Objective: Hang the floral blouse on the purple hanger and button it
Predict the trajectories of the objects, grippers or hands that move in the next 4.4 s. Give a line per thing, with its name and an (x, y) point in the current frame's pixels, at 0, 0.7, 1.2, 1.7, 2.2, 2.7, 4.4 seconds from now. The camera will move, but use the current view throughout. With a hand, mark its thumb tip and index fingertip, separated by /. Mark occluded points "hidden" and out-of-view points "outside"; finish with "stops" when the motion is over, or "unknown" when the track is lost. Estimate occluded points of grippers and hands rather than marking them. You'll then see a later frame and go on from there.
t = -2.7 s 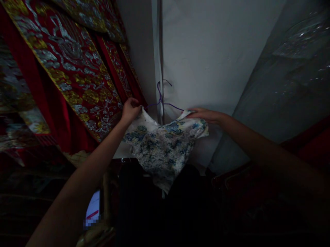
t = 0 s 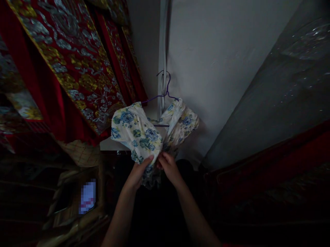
floral blouse: (154, 139) (161, 137) (162, 136) (167, 140) (158, 135) (156, 155) (155, 155)
left hand: (151, 155)/(149, 148) (157, 169)/(158, 160) (166, 173)/(169, 172) (169, 132)/(167, 118) (119, 105)/(121, 106) unknown
right hand: (156, 155)/(158, 161) (160, 162)/(158, 167) (173, 119)/(173, 124) (176, 115)/(174, 120) (170, 140)/(169, 146) (158, 150)/(156, 157) (167, 130)/(165, 126)

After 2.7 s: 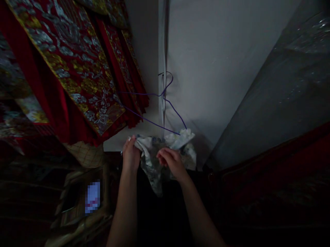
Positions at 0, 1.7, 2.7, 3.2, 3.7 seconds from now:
floral blouse: (157, 156) (157, 156) (165, 147) (173, 140) (167, 140)
purple wire hanger: (159, 106) (159, 106) (168, 104) (165, 101) (168, 100)
right hand: (159, 151)/(157, 158) (169, 131)/(167, 127) (202, 129)/(205, 106) unknown

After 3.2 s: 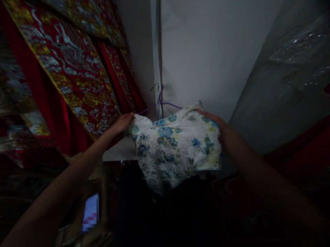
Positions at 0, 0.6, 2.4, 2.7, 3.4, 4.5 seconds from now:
floral blouse: (171, 148) (165, 148) (159, 151) (162, 147) (161, 145) (160, 145)
purple wire hanger: (161, 110) (163, 110) (156, 113) stops

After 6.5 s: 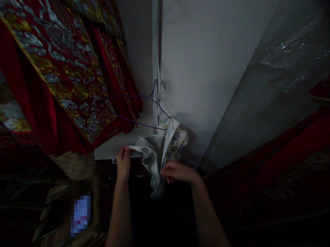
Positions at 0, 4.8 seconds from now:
floral blouse: (160, 151) (157, 144)
purple wire hanger: (148, 107) (174, 111)
left hand: (130, 145)/(131, 148) (142, 123)/(144, 121)
right hand: (158, 171)/(163, 176) (185, 128)/(192, 109)

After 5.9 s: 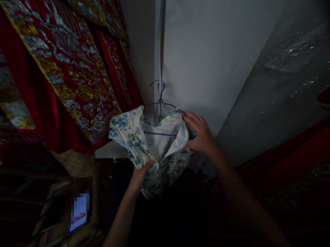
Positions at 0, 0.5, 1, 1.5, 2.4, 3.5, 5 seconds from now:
floral blouse: (155, 148) (155, 145) (156, 145) (154, 144) (161, 143) (150, 142) (162, 179)
left hand: (152, 159)/(147, 152) (158, 168)/(154, 158) (157, 167)/(153, 160) (152, 165)/(143, 158) (171, 174)/(171, 178) (108, 118)/(112, 126) (163, 160)/(169, 149)
right hand: (181, 135)/(180, 118) (164, 164)/(163, 171) (165, 165)/(165, 173) (164, 170)/(165, 179) (169, 118)/(167, 123) (161, 152)/(161, 160) unknown

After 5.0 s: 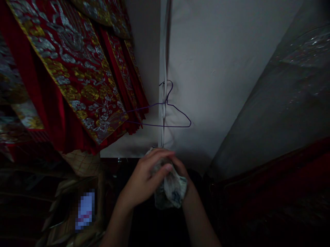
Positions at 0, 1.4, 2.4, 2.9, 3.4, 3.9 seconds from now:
floral blouse: (169, 184) (159, 163) (175, 155) (172, 154) (168, 150) (179, 143)
purple wire hanger: (164, 113) (164, 113) (172, 112) (169, 112) (165, 110) (177, 99)
left hand: (170, 163)/(176, 151) (132, 136)/(134, 136) (144, 114)/(149, 114) (139, 110)/(141, 109) (143, 110)/(143, 114) (149, 99)/(151, 95)

